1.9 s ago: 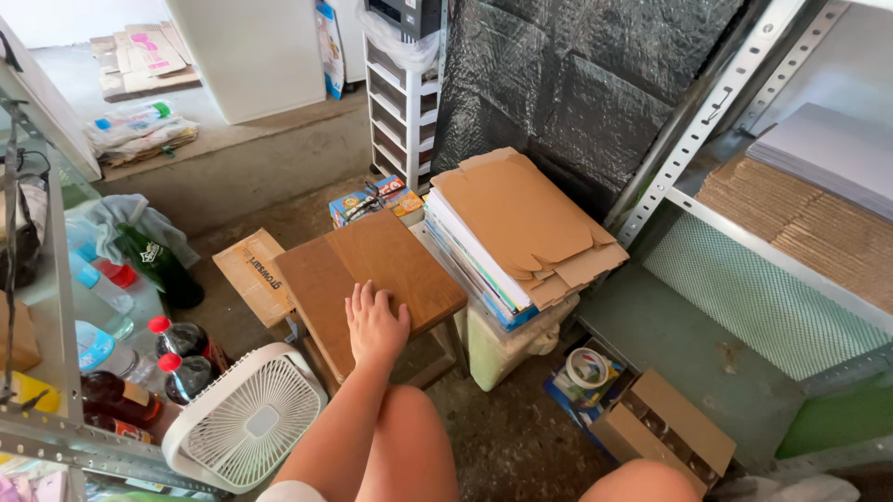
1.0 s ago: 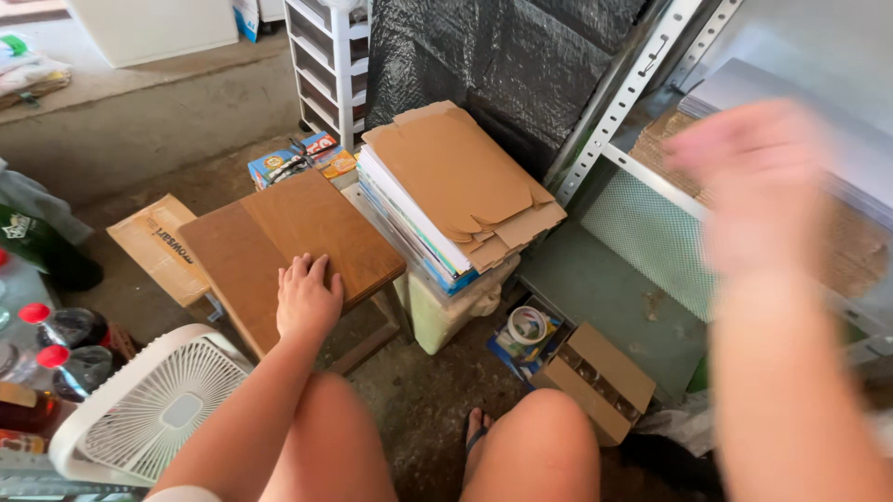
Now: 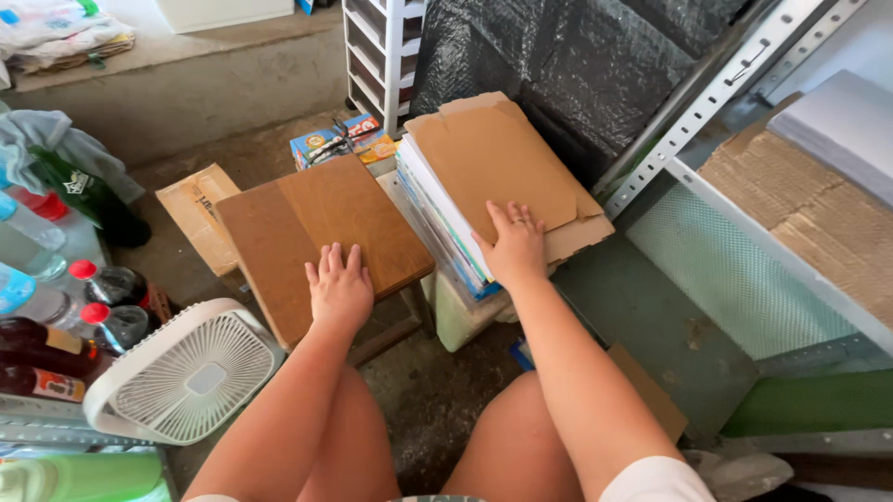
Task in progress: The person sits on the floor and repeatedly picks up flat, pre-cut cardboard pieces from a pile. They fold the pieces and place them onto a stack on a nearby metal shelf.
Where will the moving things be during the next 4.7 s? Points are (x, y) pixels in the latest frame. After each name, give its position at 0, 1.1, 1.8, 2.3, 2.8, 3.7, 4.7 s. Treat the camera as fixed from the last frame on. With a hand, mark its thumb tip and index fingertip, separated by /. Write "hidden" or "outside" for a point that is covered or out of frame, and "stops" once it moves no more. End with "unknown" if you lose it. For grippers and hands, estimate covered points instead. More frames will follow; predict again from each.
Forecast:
bunch of flat cardboard box blanks: (495, 167) (497, 177) (540, 191) (547, 210) (471, 210) (377, 220) (398, 209)
left hand: (365, 271)/(355, 248) (479, 237)/(450, 212) (480, 240)/(452, 221) (478, 244)/(446, 227) (396, 242)/(378, 231) (336, 265)/(308, 230) (428, 269)/(430, 219)
right hand: (474, 234)/(489, 201) (554, 171)/(554, 158) (635, 157)/(636, 145) (660, 166)/(660, 159) (586, 152)/(588, 148) (496, 195)/(510, 176) (520, 267)/(507, 244)

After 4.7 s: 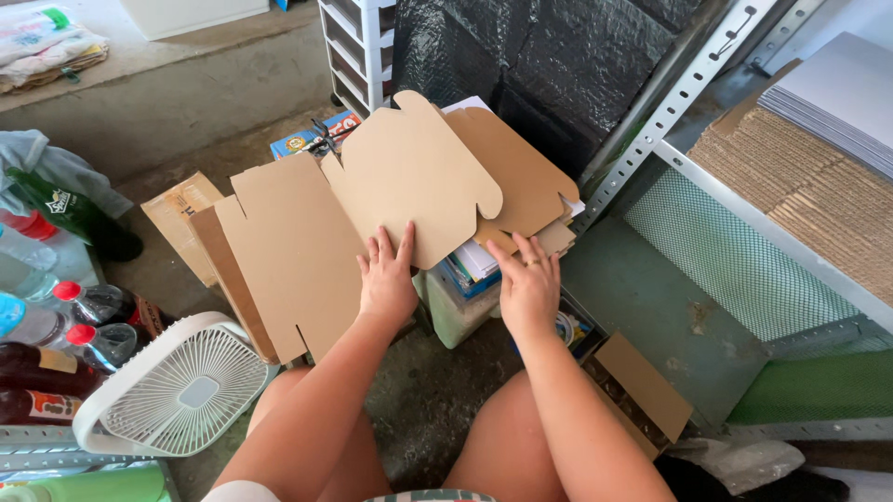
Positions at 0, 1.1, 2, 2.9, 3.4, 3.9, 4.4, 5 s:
brown die-cut cardboard box blank: hidden hidden (341, 217) (291, 215) (356, 225) (400, 157) (399, 172) (663, 177)
left hand: (410, 275)/(408, 222) (330, 267)/(316, 248) (305, 240)/(311, 241) (265, 240)/(264, 219) (300, 246)/(296, 238) (359, 264)/(353, 236) (333, 248)/(314, 242) (476, 222)/(465, 216)
right hand: (506, 267)/(490, 244) (500, 226)/(513, 207) (405, 192)/(409, 173) (385, 243)/(387, 236) (427, 247)/(431, 234) (390, 230)/(406, 208) (499, 207)/(499, 214) (743, 342)/(735, 341)

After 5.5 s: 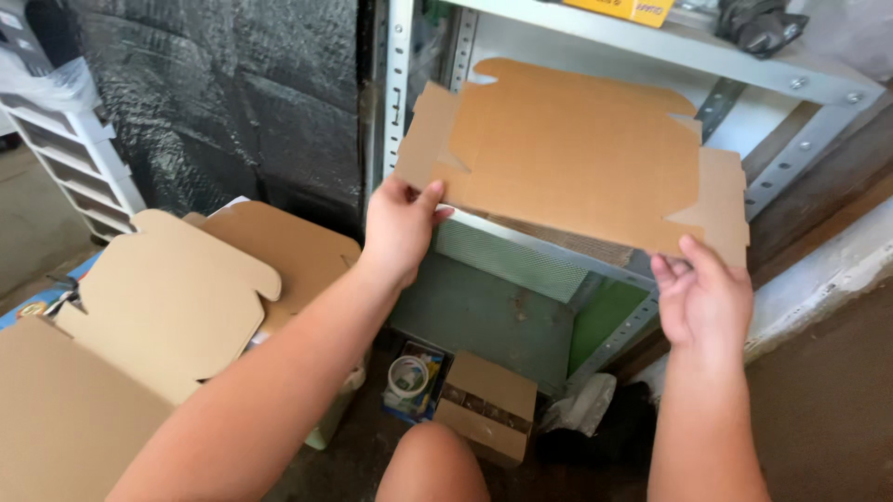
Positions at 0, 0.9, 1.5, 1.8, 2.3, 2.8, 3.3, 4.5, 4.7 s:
brown die-cut cardboard box blank: (572, 160) (563, 133) (568, 134) (321, 156) stops
left hand: (438, 181)/(435, 190) (479, 145)/(457, 121) (469, 152)/(450, 125) (419, 196)/(410, 182) (202, 391)/(183, 379) (176, 498)/(143, 448) (202, 477)/(175, 430) (195, 488)/(165, 437) (195, 489)/(164, 437)
right hand: (682, 238)/(695, 246) (630, 186)/(664, 171) (628, 197)/(667, 180) (675, 216)/(671, 199) (449, 407)/(450, 409) (254, 356)/(257, 365) (264, 304)/(274, 270) (296, 286)/(293, 269) (291, 288)/(292, 270)

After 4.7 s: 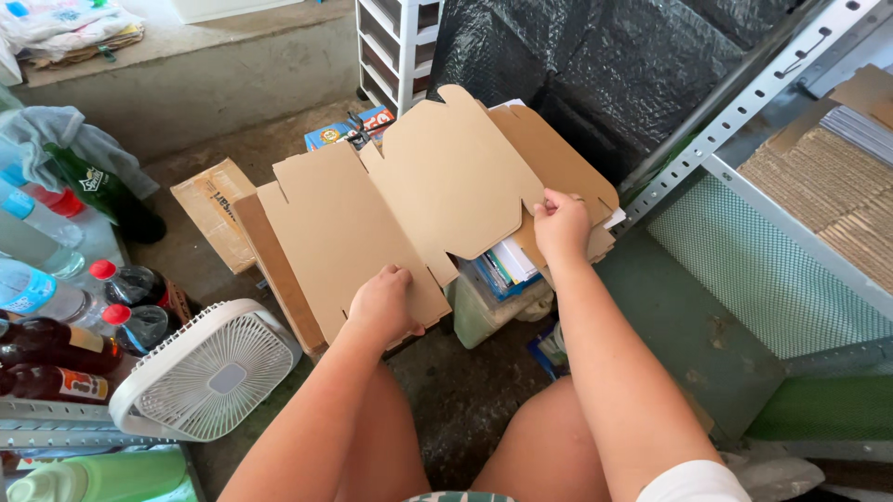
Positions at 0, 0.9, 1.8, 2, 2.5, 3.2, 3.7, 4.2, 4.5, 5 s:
brown die-cut cardboard box blank: hidden hidden (332, 227) (331, 229) (355, 207) (399, 187) (470, 202) (602, 255) (861, 295) outside
left hand: (418, 342)/(407, 289) (417, 344)/(405, 290) (295, 206)/(307, 206) (307, 235)/(293, 209) (299, 220)/(290, 196) (353, 219)/(343, 205) (343, 195)/(334, 180) (476, 222)/(434, 178) (679, 236)/(614, 147) outside
right hand: (538, 210)/(546, 193) (540, 196)/(547, 201) (393, 260)/(393, 252) (414, 262)/(424, 251) (454, 257)/(451, 239) (549, 247)/(509, 232) (546, 261)/(580, 233) (718, 320)/(776, 273) outside outside

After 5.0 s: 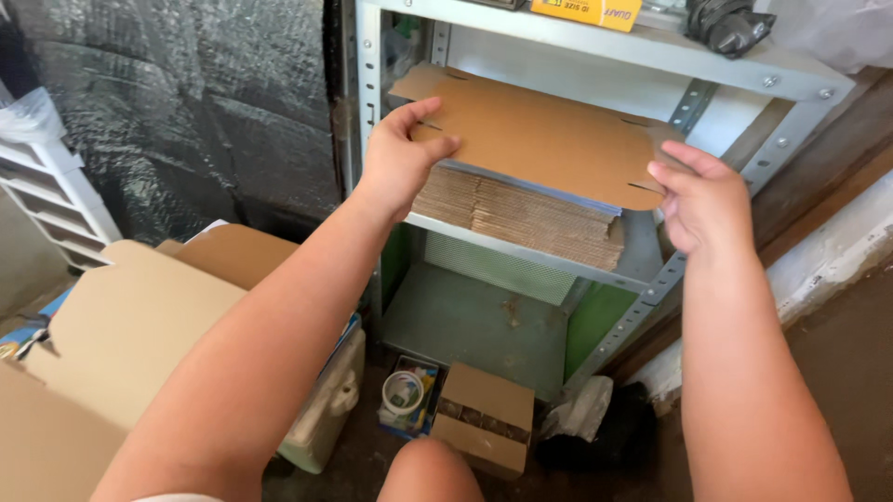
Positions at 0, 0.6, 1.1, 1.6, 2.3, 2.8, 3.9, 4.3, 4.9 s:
brown die-cut cardboard box blank: (537, 137) (546, 128) (541, 140) (537, 137) (531, 138) (533, 138) (379, 145) stops
left hand: (458, 139)/(440, 104) (496, 151)/(472, 114) (488, 157)/(469, 136) (487, 157)/(468, 140) (486, 157)/(468, 140) (484, 159)/(467, 140) (334, 261)/(313, 230) (69, 472)/(40, 463) (96, 491)/(68, 470)
right hand: (653, 167)/(667, 144) (630, 144)/(641, 130) (619, 158)/(642, 149) (616, 163)/(640, 158) (596, 183)/(630, 164) (588, 187)/(621, 170) (479, 201)/(487, 182) (307, 329)/(306, 309) (256, 329)/(270, 296)

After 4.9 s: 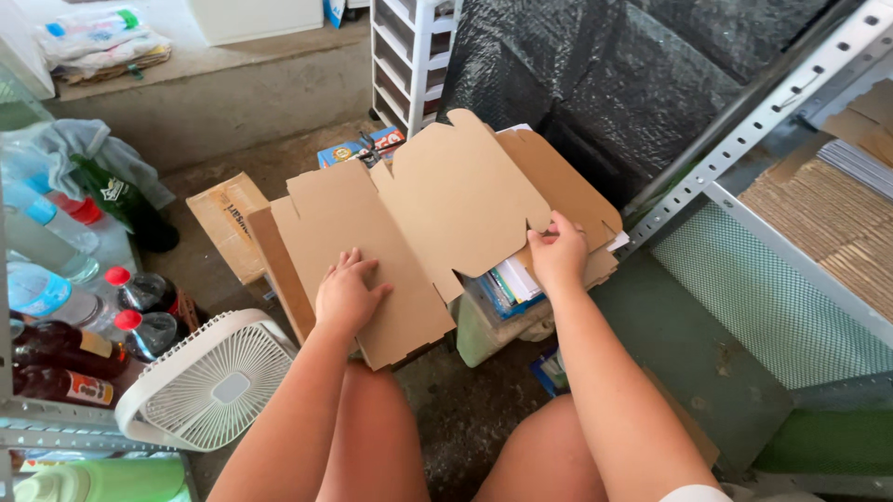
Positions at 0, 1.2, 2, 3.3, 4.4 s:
brown die-cut cardboard box blank: hidden (399, 228) (341, 262) (379, 246) (453, 210)
left hand: (387, 288)/(376, 263) (336, 254)/(344, 247) (300, 266)/(292, 266) (290, 251)/(301, 253) (394, 261)/(396, 264)
right hand: (531, 236)/(555, 214) (444, 259)/(454, 236) (432, 302)/(440, 287) (453, 272)/(454, 250) (539, 231)/(545, 237)

